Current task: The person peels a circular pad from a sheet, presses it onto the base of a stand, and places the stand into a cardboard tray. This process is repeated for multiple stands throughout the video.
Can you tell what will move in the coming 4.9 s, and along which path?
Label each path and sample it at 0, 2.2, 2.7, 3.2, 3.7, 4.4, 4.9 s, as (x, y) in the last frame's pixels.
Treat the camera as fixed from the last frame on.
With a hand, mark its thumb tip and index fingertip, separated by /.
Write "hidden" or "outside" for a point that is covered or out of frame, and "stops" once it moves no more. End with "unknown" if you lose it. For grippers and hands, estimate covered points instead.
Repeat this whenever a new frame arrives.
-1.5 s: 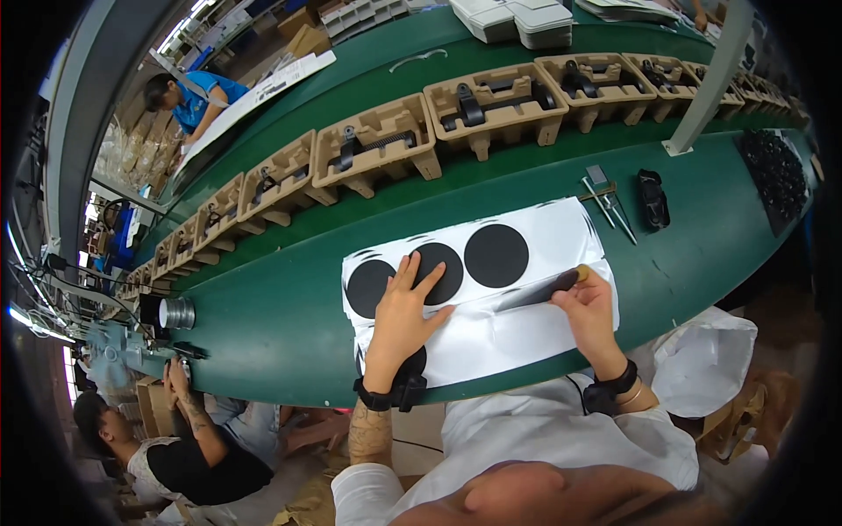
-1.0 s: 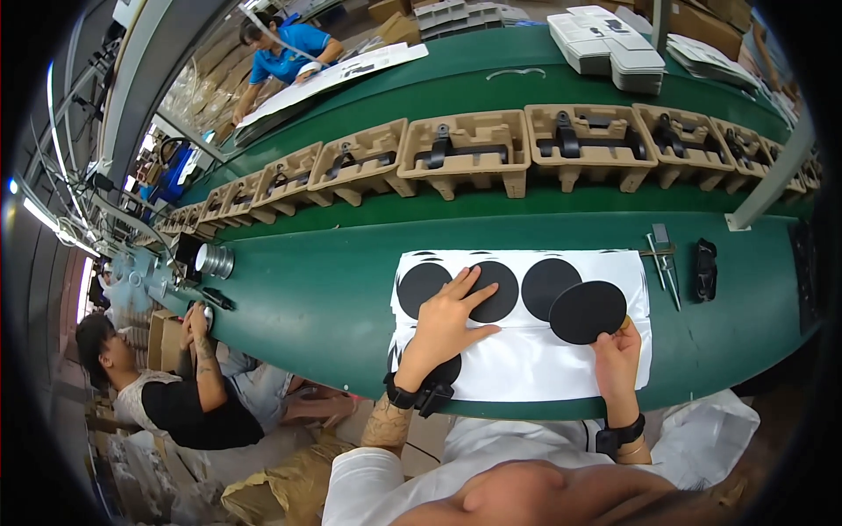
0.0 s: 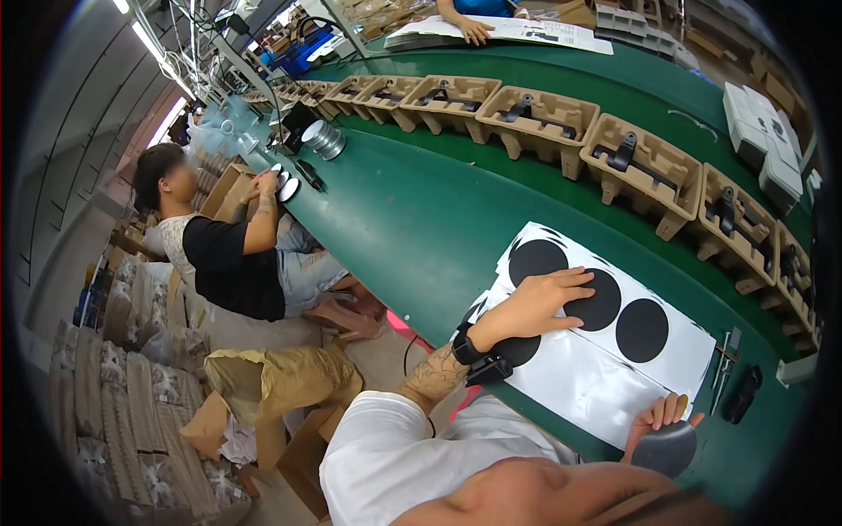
black circular pad: (664, 451) (609, 403) (599, 431) (604, 356) (586, 382) (575, 405) (591, 430)
left hand: (576, 324)/(590, 291) (503, 308)/(522, 277) (496, 307)/(517, 276) (489, 306)/(508, 273) unknown
right hand: (701, 409)/(676, 419) (622, 410)/(618, 400) (618, 408)/(614, 401) (598, 390)/(606, 370) (590, 402)/(602, 370) (595, 397)/(586, 397) (612, 396)/(604, 399)

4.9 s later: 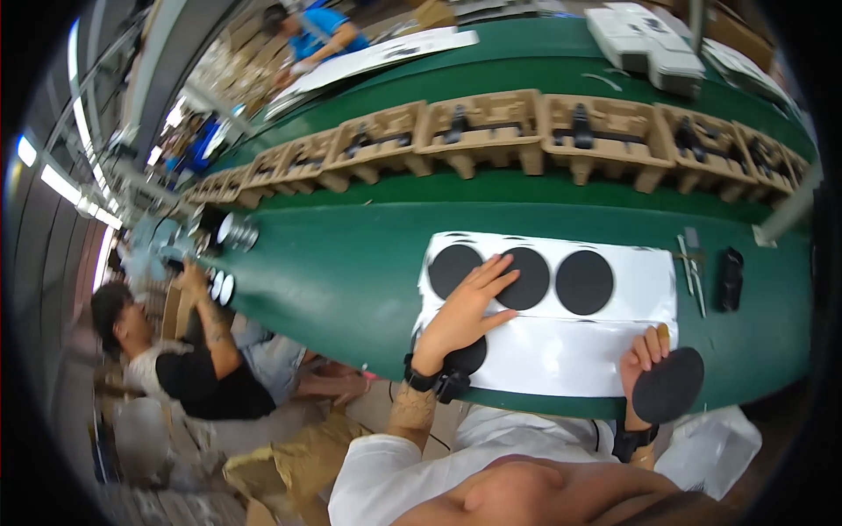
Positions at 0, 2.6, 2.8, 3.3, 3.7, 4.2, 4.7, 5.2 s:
black circular pad: (668, 385) (651, 354) (639, 342) (559, 342) (460, 352) (455, 356) (435, 356) (432, 350)
black stand with round base: hidden (305, 276) (305, 276) (302, 281) (270, 323) (439, 355) (426, 354) (421, 349)
left hand: (514, 315)/(517, 274) (491, 305)/(494, 260) (380, 308)/(368, 292) (305, 306)/(304, 262) (244, 345)/(249, 280) (368, 329)/(437, 279) (364, 345)/(429, 283) (407, 381)/(413, 289)
right hand: (673, 348)/(666, 354) (655, 335)/(651, 338) (644, 338)/(643, 340) (568, 359)/(591, 326) (494, 369)/(516, 367) (492, 371)/(507, 374) (479, 370)/(496, 371) (460, 349)/(477, 353)

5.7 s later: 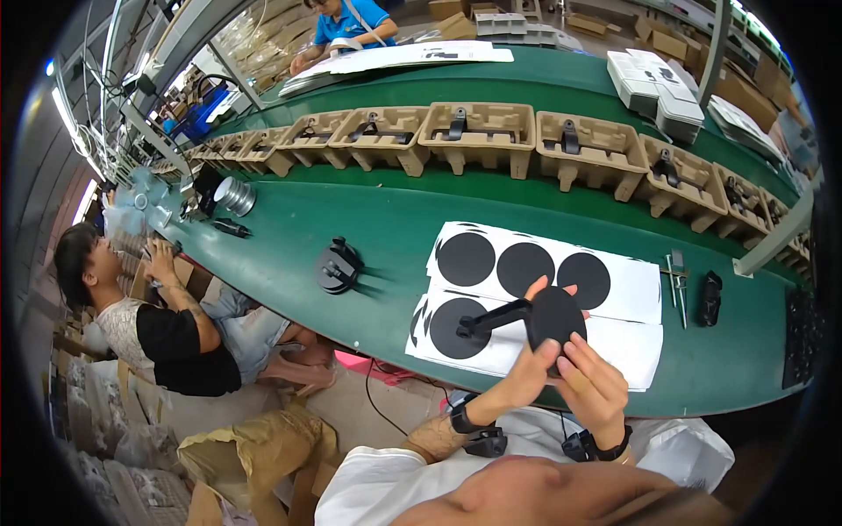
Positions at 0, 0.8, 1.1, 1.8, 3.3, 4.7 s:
black circular pad: (555, 322) (717, 189) (714, 193) hidden hidden hidden
black circular pad: (584, 279) (584, 279) (584, 279) (584, 279) (571, 284) (459, 325)
black stand with round base: (551, 322) (717, 189) (714, 193) (707, 185) hidden hidden
black stand with round base: (338, 268) (338, 268) (338, 268) (325, 261) (439, 270) (462, 328)
left hand: (552, 340)/(546, 278) (413, 333)/(406, 305) (326, 294)/(288, 267) (331, 288)/(323, 243) (421, 256)/(435, 246) (404, 304)/(472, 270)
right hand: (555, 377)/(571, 353) (723, 179)/(724, 167) (714, 183)/(723, 176) (690, 188)/(711, 194) (599, 288)/(598, 279) (504, 349)/(516, 351)

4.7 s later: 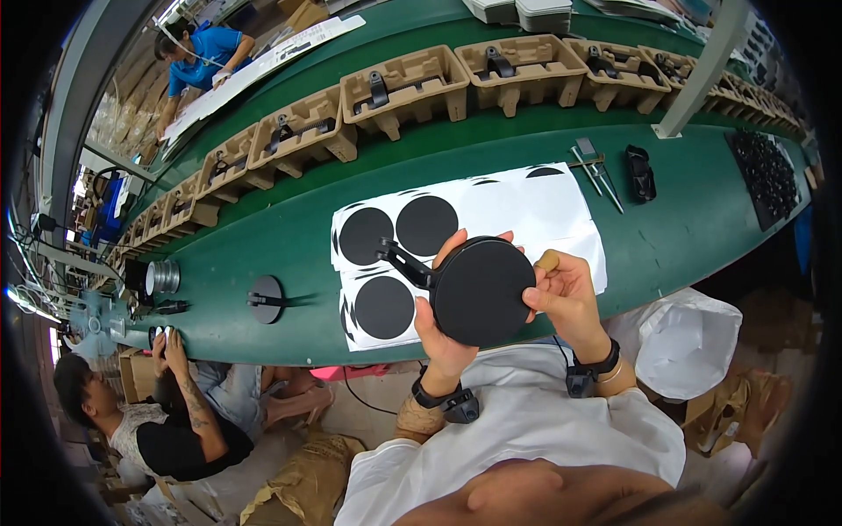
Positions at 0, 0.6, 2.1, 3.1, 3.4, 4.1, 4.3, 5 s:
black circular pad: (484, 292) (462, 293) hidden hidden hidden hidden hidden hidden
black circular pad: (426, 225) (426, 225) (426, 225) (405, 216) (408, 210) (500, 236) (439, 285) (392, 299)
black stand with round base: (479, 291) (457, 294) (575, 53) hidden hidden hidden hidden hidden
black stand with round base: (266, 300) (266, 300) (266, 300) (267, 265) (262, 271) (262, 270) (271, 280) (327, 307)
left hand: (413, 296)/(461, 228) (449, 325)/(434, 236) (273, 307)/(231, 281) (279, 258)/(303, 223) (276, 260)/(295, 226) (279, 270)/(303, 232) (275, 288)/(313, 235) (274, 323)/(312, 252)
right hand: (526, 292)/(536, 287) (501, 279)/(523, 280) (574, 57)/(597, 54) (377, 211)/(350, 208) (377, 202)/(349, 203) (495, 225)/(493, 220) (432, 293)/(443, 279) (399, 303)/(406, 298)

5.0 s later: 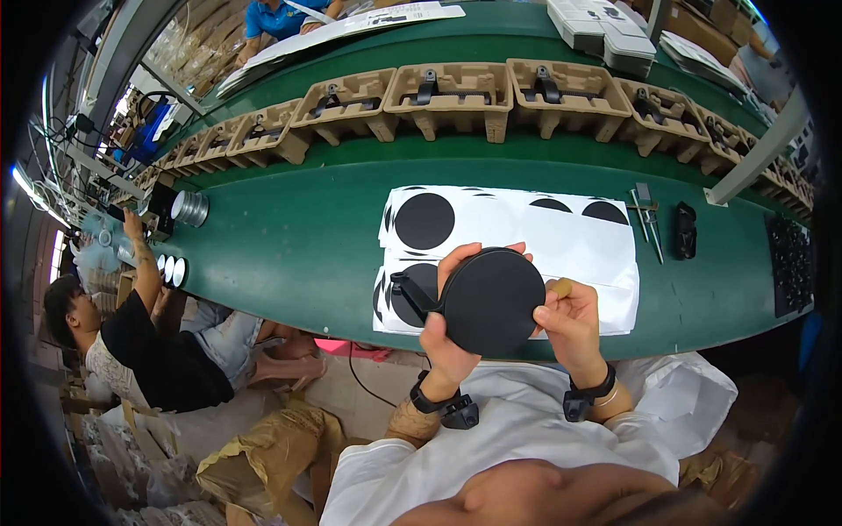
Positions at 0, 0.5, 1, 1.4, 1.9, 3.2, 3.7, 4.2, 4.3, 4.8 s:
black circular pad: (493, 302) (491, 299) (480, 284) (582, 125) (645, 98) hidden hidden hidden hidden hidden
black circular pad: (424, 221) (424, 221) (424, 221) (424, 221) (424, 221) (424, 221) (369, 222) (362, 227) (364, 230) (480, 224)
black stand with round base: (488, 302) (486, 299) (474, 283) (574, 120) (642, 97) hidden hidden hidden hidden hidden
left hand: (428, 310)/(477, 240) (483, 328)/(476, 246) (475, 314)/(454, 234) (456, 285)/(459, 252) (389, 285)/(377, 273) (395, 234)/(365, 168) (385, 245)/(350, 180) (387, 239)/(368, 193) (387, 235)/(367, 190) (292, 247)/(252, 231)
right hand: (536, 311)/(543, 307) (517, 295)/(531, 293) (502, 331)/(502, 317) (601, 120)/(600, 103) (640, 85)/(644, 70) (434, 183)/(403, 176) (396, 214)/(375, 193) (401, 206)/(381, 196) (426, 209)/(407, 202) (520, 213)/(519, 198)

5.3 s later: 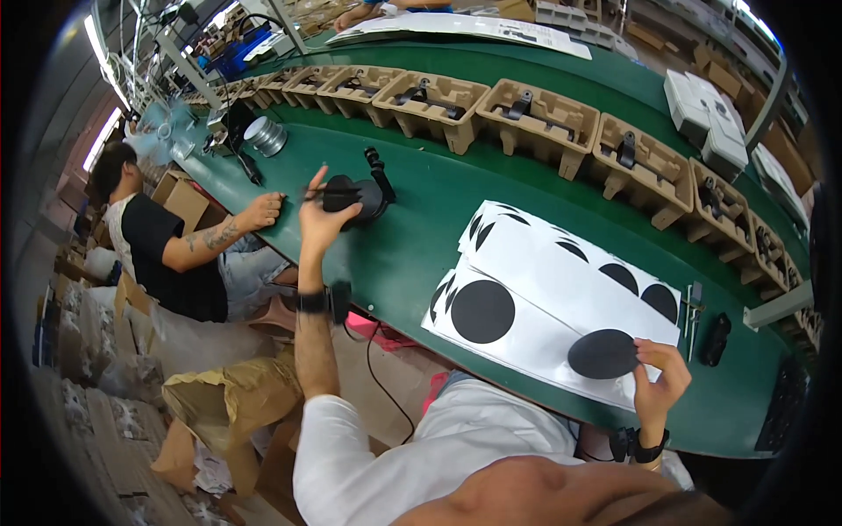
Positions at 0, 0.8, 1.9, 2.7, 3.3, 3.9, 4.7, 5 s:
black circular pad: (604, 354) (502, 334) (476, 315) (503, 286) (678, 189) hidden hidden hidden
black stand with round base: (341, 196) (497, 323) (471, 315) (502, 284) (678, 189) (694, 203) hidden hidden
white backing sheet strip: (571, 272) (571, 272) (571, 272) (571, 272) (571, 272) (571, 272) outside (623, 507)
left hand: (356, 212)/(326, 171) (425, 312)/(491, 264) (452, 342)/(476, 262) (475, 332)/(500, 276) (387, 310)/(381, 289) (423, 298)/(414, 258) (394, 293)/(386, 267) (405, 293)/(396, 269)
right hand: (635, 362)/(641, 357) (536, 346)/(549, 349) (504, 323)/(518, 326) (528, 321)/(542, 301) (692, 166)/(697, 165) (679, 215)/(694, 208) (631, 499)/(632, 512) (612, 467)/(614, 467)

